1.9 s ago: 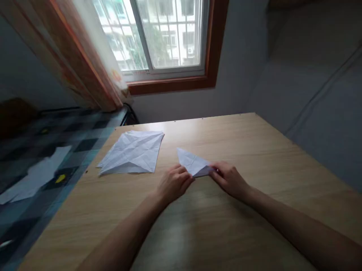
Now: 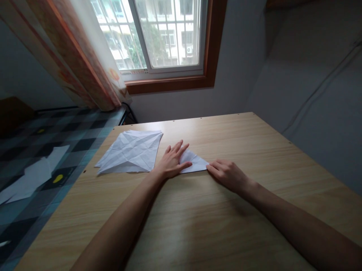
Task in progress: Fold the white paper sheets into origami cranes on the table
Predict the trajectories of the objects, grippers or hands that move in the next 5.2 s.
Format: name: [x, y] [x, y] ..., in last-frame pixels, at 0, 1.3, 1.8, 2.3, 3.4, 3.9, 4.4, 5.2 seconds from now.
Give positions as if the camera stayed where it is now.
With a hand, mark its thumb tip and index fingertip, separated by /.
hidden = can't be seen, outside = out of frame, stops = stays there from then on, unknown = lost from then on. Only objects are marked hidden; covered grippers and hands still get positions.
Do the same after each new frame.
folded white origami paper: [191, 161] [194, 155] [200, 158] [202, 160] [200, 173] [198, 171] stops
right hand: [211, 171]/[210, 173] [198, 164]/[200, 157] [196, 164]/[198, 152] [202, 161]/[202, 155] [208, 176]/[201, 167] [200, 185]/[199, 159] [213, 180]/[205, 165] [208, 179]/[210, 180]

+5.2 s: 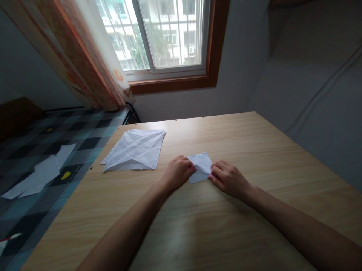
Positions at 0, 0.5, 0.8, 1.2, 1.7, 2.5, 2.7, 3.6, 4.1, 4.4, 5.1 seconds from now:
left hand: [195, 169]/[192, 174] [194, 167]/[197, 165] [194, 173]/[197, 174] [198, 173]/[193, 168] [200, 182]/[202, 164] [201, 181]/[202, 164] [202, 181]/[202, 165] [202, 189]/[195, 169] [202, 186]/[191, 176] [202, 185]/[191, 176] [203, 188]/[192, 176]
right hand: [210, 176]/[212, 177] [210, 173]/[204, 173] [214, 178]/[206, 178] [211, 185]/[208, 189] [223, 172]/[210, 170] [208, 170]/[205, 171] [209, 178]/[203, 177] [215, 180]/[209, 174] [215, 177]/[212, 174] [216, 175]/[212, 175] [216, 171]/[213, 175]

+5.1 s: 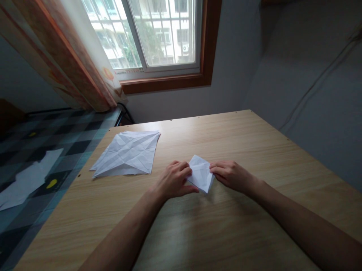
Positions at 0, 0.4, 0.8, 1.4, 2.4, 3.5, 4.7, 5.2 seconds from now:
folded white origami paper: [200, 174] [201, 172] [201, 168] [202, 167] [200, 172] [198, 170] [202, 162] [203, 163]
left hand: [200, 193]/[189, 179] [188, 173]/[187, 176] [194, 174]/[192, 178] [197, 179]/[200, 175] [194, 173]/[201, 161] [191, 163]/[193, 165] [201, 177]/[200, 173] [199, 173]/[199, 175]
right hand: [214, 173]/[211, 177] [214, 163]/[216, 165] [200, 185]/[199, 177] [203, 185]/[198, 176] [212, 182]/[205, 177] [203, 195]/[194, 182] [210, 169]/[212, 172] [212, 175]/[205, 162]

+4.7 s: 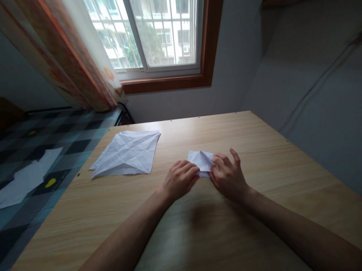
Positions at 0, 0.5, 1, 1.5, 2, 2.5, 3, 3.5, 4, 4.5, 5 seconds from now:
left hand: [201, 178]/[200, 173] [198, 173]/[198, 175] [199, 173]/[197, 178] [196, 171]/[192, 175] [198, 173]/[203, 168] [201, 182]/[205, 171] [203, 183]/[205, 176] [199, 176]/[199, 162] [199, 182]/[201, 165] [198, 178]/[202, 169] [205, 182]/[201, 165]
right hand: [210, 169]/[211, 172] [212, 176]/[205, 162] [215, 171]/[211, 174] [212, 156]/[211, 157] [206, 167]/[203, 161] [208, 154]/[208, 143] [208, 157]/[202, 157] [206, 171]/[201, 158] [209, 159]/[209, 151] [207, 158]/[209, 149] [206, 157]/[208, 148]

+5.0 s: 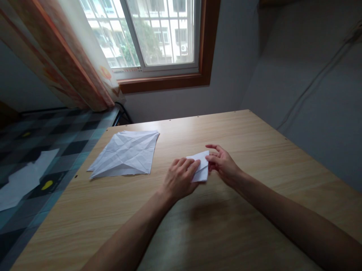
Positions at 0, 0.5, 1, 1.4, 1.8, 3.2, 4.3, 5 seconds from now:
left hand: [205, 181]/[201, 165] [191, 161]/[177, 143] [202, 182]/[198, 161] [198, 179]/[194, 159] [201, 184]/[195, 171] [197, 181]/[199, 165] [200, 185]/[196, 162] [199, 190]/[195, 171]
right hand: [205, 156]/[207, 147] [206, 162]/[202, 155] [206, 168]/[198, 161] [207, 178]/[204, 167] [210, 171]/[208, 174] [220, 169]/[206, 160] [213, 168]/[204, 164] [215, 180]/[212, 175]

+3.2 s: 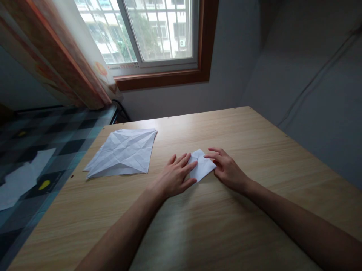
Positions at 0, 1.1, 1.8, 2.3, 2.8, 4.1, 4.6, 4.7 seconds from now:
left hand: [195, 180]/[197, 164] [199, 184]/[194, 161] [197, 190]/[193, 170] [194, 177]/[188, 176] [189, 170]/[187, 175] [193, 174]/[192, 173] [189, 165]/[189, 149] [187, 164]/[184, 142]
right hand: [219, 168]/[204, 158] [211, 167]/[202, 163] [214, 179]/[210, 174] [212, 167]/[211, 171] [204, 184]/[202, 184] [206, 179]/[211, 182] [210, 175]/[201, 178] [209, 176]/[199, 179]

